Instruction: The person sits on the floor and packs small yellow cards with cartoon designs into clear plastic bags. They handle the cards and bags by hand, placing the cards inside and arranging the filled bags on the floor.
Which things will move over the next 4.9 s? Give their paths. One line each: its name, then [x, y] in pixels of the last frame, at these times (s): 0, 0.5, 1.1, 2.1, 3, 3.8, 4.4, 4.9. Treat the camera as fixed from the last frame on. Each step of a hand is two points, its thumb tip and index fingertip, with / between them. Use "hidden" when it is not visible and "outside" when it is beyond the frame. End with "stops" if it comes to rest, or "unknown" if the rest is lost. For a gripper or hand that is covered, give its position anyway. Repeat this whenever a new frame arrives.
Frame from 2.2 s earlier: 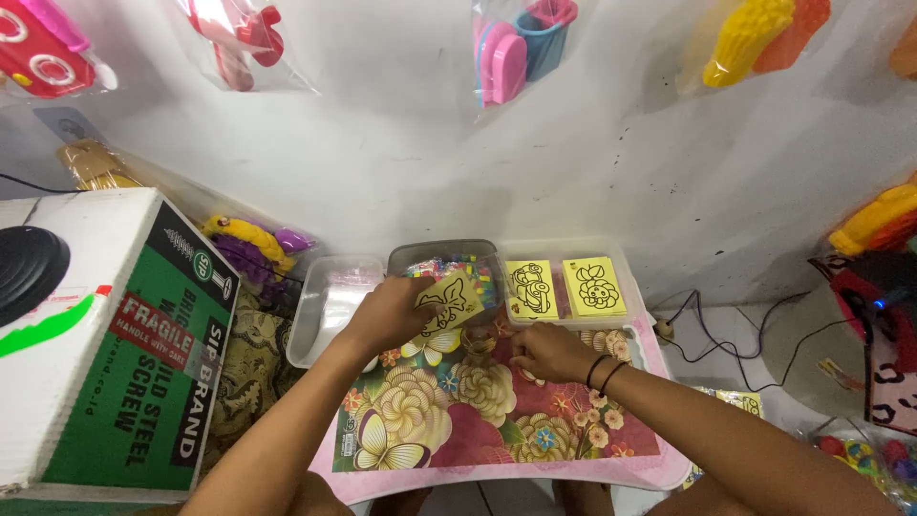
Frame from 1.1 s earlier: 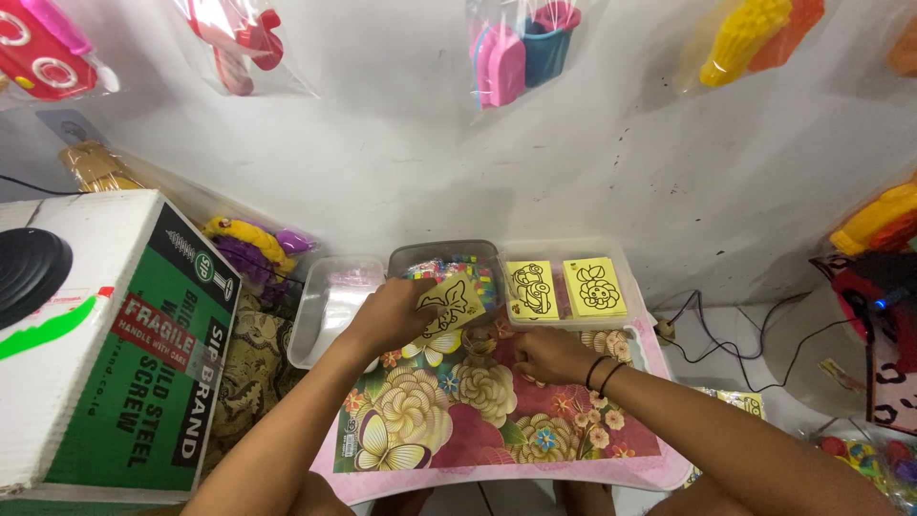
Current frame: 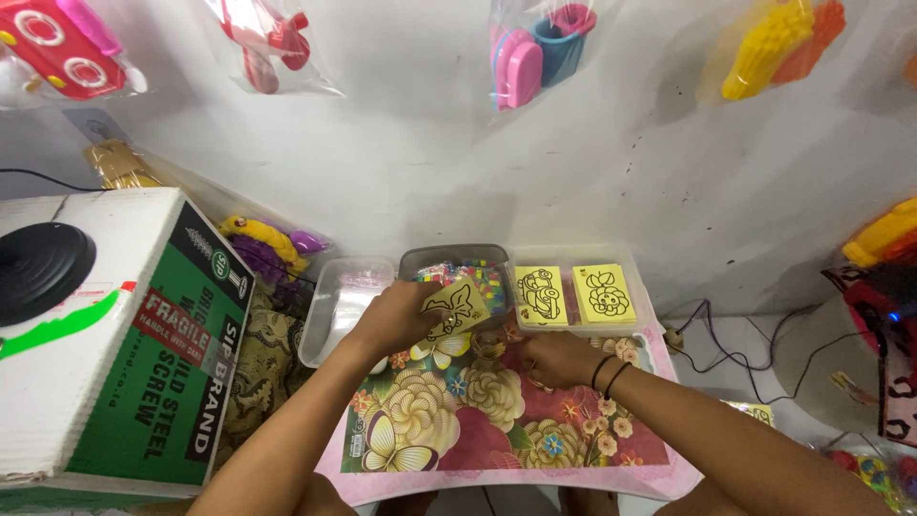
right hand: [532, 377]/[533, 375] [537, 370]/[536, 368] [553, 371]/[556, 367] [537, 365]/[535, 360] [542, 371]/[544, 366] stops

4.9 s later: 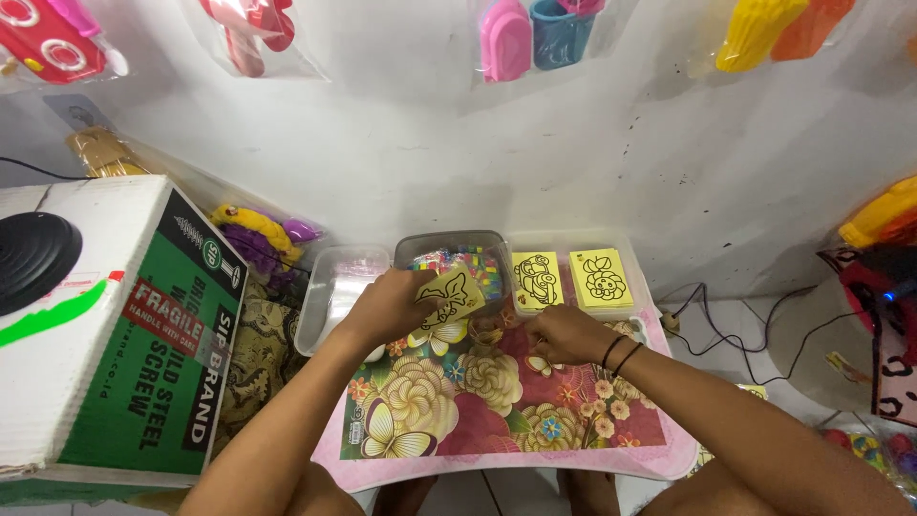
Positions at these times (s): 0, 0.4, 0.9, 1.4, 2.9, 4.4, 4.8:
yellow cartoon card in clear plastic bag: [450, 298] [450, 297] [450, 297] [452, 299] [494, 337] [488, 331] [488, 331]
left hand: [435, 306]/[434, 280] [437, 305]/[435, 281] [437, 306]/[435, 281] [432, 308]/[437, 281] [485, 339]/[492, 332] [484, 322]/[481, 331] [481, 323]/[480, 328]
right hand: [540, 353]/[543, 350] [540, 361]/[545, 359] [543, 362]/[548, 360] [529, 345]/[527, 339] [514, 318]/[514, 313] [528, 287]/[527, 291] [529, 289]/[531, 295]

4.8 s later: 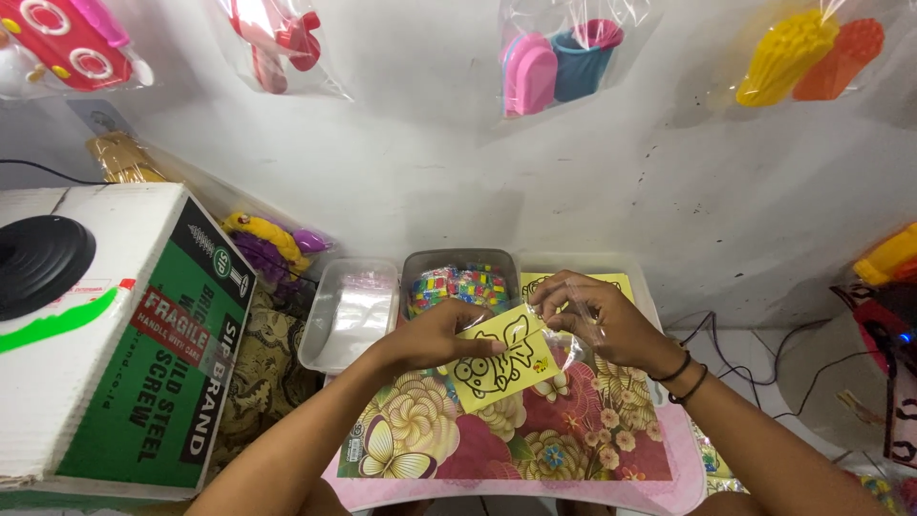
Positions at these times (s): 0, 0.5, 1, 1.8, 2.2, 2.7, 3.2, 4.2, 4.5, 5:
yellow cartoon card in clear plastic bag: [504, 358] [505, 358] [502, 356] [502, 357] [503, 356] [502, 356] [503, 354] [505, 344] [505, 341] [512, 331]
left hand: [498, 350]/[496, 355] [500, 367]/[495, 358] [498, 367]/[495, 361] [501, 367]/[497, 359] [501, 364]/[497, 358] [500, 362]/[500, 354] [501, 361]/[503, 353] [501, 350]/[504, 336] [506, 362]/[510, 336] [495, 357]/[503, 316]
right hand: [547, 318]/[548, 324] [542, 329]/[542, 329] [551, 315]/[546, 320] [544, 325]/[532, 325] [542, 336]/[526, 340] [548, 328]/[526, 342] [550, 329]/[529, 339] [529, 352]/[520, 332] [529, 347]/[527, 339] [546, 300]/[540, 327]

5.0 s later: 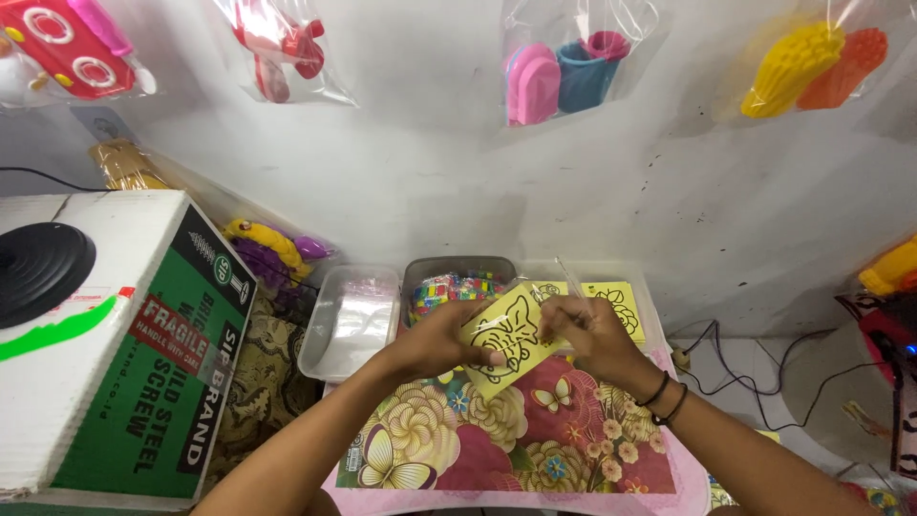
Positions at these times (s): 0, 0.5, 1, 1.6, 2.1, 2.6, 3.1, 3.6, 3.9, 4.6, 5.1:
yellow cartoon card in clear plastic bag: [512, 338] [512, 342] [511, 351] [511, 367] [511, 376] [511, 378] [510, 378] [509, 377] [507, 376] [504, 362] [502, 357]
left hand: [495, 364]/[503, 323] [499, 364]/[506, 319] [500, 375]/[509, 337] [490, 390]/[508, 355] [488, 396]/[510, 362] [483, 396]/[508, 364] [485, 397]/[508, 362] [486, 398]/[511, 361] [486, 393]/[509, 355] [488, 383]/[507, 342] [487, 378]/[503, 340]
right hand: [546, 308]/[539, 335] [554, 314]/[525, 334] [539, 340]/[515, 346] [575, 329]/[542, 334] [525, 375]/[519, 369] [522, 379]/[520, 378] [525, 384]/[520, 380] [524, 388]/[522, 386] [524, 382]/[519, 380] [539, 353]/[541, 368] [534, 348]/[533, 363]

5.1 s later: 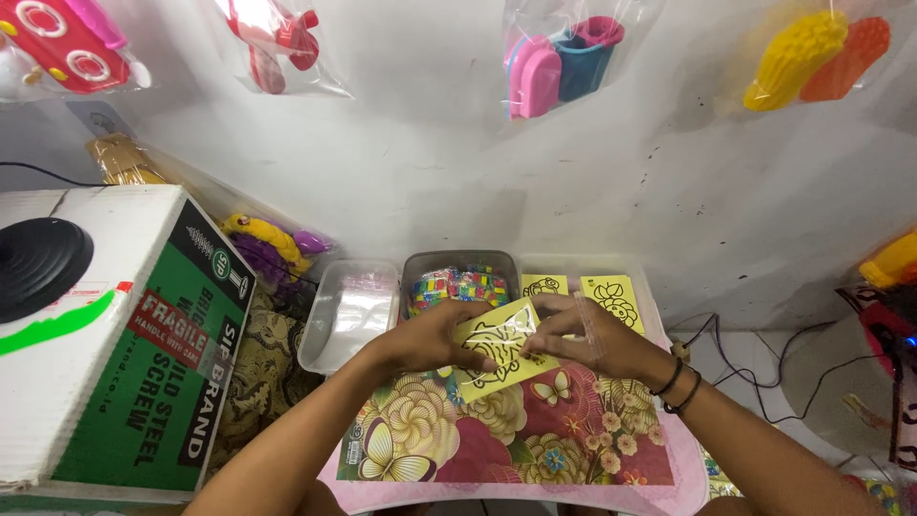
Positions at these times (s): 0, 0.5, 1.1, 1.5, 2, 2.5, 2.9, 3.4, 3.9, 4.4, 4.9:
yellow cartoon card in clear plastic bag: [503, 350] [456, 293] [452, 297] [453, 300] [456, 309] [451, 311] [450, 307] [472, 310] [476, 335] [471, 354] [483, 368]
small packet of colored sand: hidden hidden hidden hidden hidden hidden [519, 272] [545, 247] [516, 283] [506, 326] [500, 356]
left hand: [488, 371]/[504, 333] [453, 321]/[443, 289] [437, 321]/[434, 297] [436, 323]/[441, 301] [438, 330]/[446, 300] [432, 334]/[442, 307] [435, 339]/[438, 300] [461, 350]/[463, 311] [476, 360]/[480, 316] [473, 356]/[474, 343] [481, 378]/[487, 354]
right hand: [535, 340]/[534, 356] [555, 286]/[538, 272] [500, 318]/[509, 320] [477, 318]/[491, 323] [491, 317]/[498, 311] [505, 302]/[508, 301] [533, 271]/[523, 246] [570, 233]/[563, 211] [529, 285]/[525, 261] [508, 326]/[510, 286] [512, 362]/[531, 356]

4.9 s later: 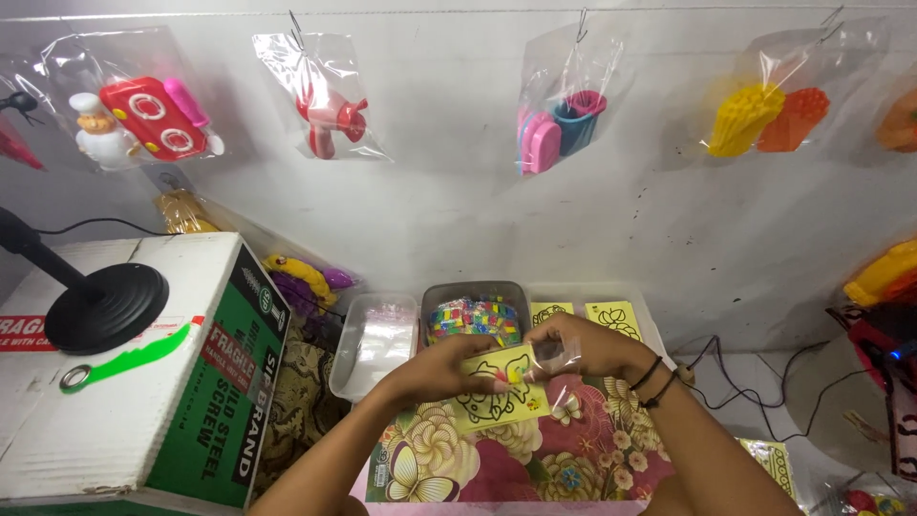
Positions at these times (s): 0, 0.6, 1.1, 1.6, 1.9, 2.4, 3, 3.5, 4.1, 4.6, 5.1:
yellow cartoon card in clear plastic bag: [502, 386] [515, 389] [521, 397] [524, 386] [526, 381] [524, 380] [523, 380] [523, 382] [524, 384] [499, 319] [485, 312]
small packet of colored sand: [516, 374] [517, 369] [528, 378] [523, 368] [522, 362] [518, 360] [515, 364] [514, 368] [513, 370] [483, 322] [473, 319]
left hand: [501, 393]/[504, 372] [503, 381]/[508, 368] [496, 386]/[514, 373] [503, 379]/[517, 368] [503, 375]/[517, 363] [500, 371]/[514, 358] [499, 371]/[513, 358] [501, 374]/[515, 361] [502, 377]/[514, 364] [478, 334]/[484, 306] [482, 332]/[478, 301]
right hand: [527, 379]/[543, 374] [533, 366]/[544, 364] [546, 372]/[552, 368] [537, 356]/[547, 352] [532, 348]/[541, 348] [527, 351]/[524, 343] [527, 359]/[522, 343] [526, 363]/[523, 344] [525, 363]/[526, 346] [581, 277]/[571, 281] [532, 325]/[517, 316]

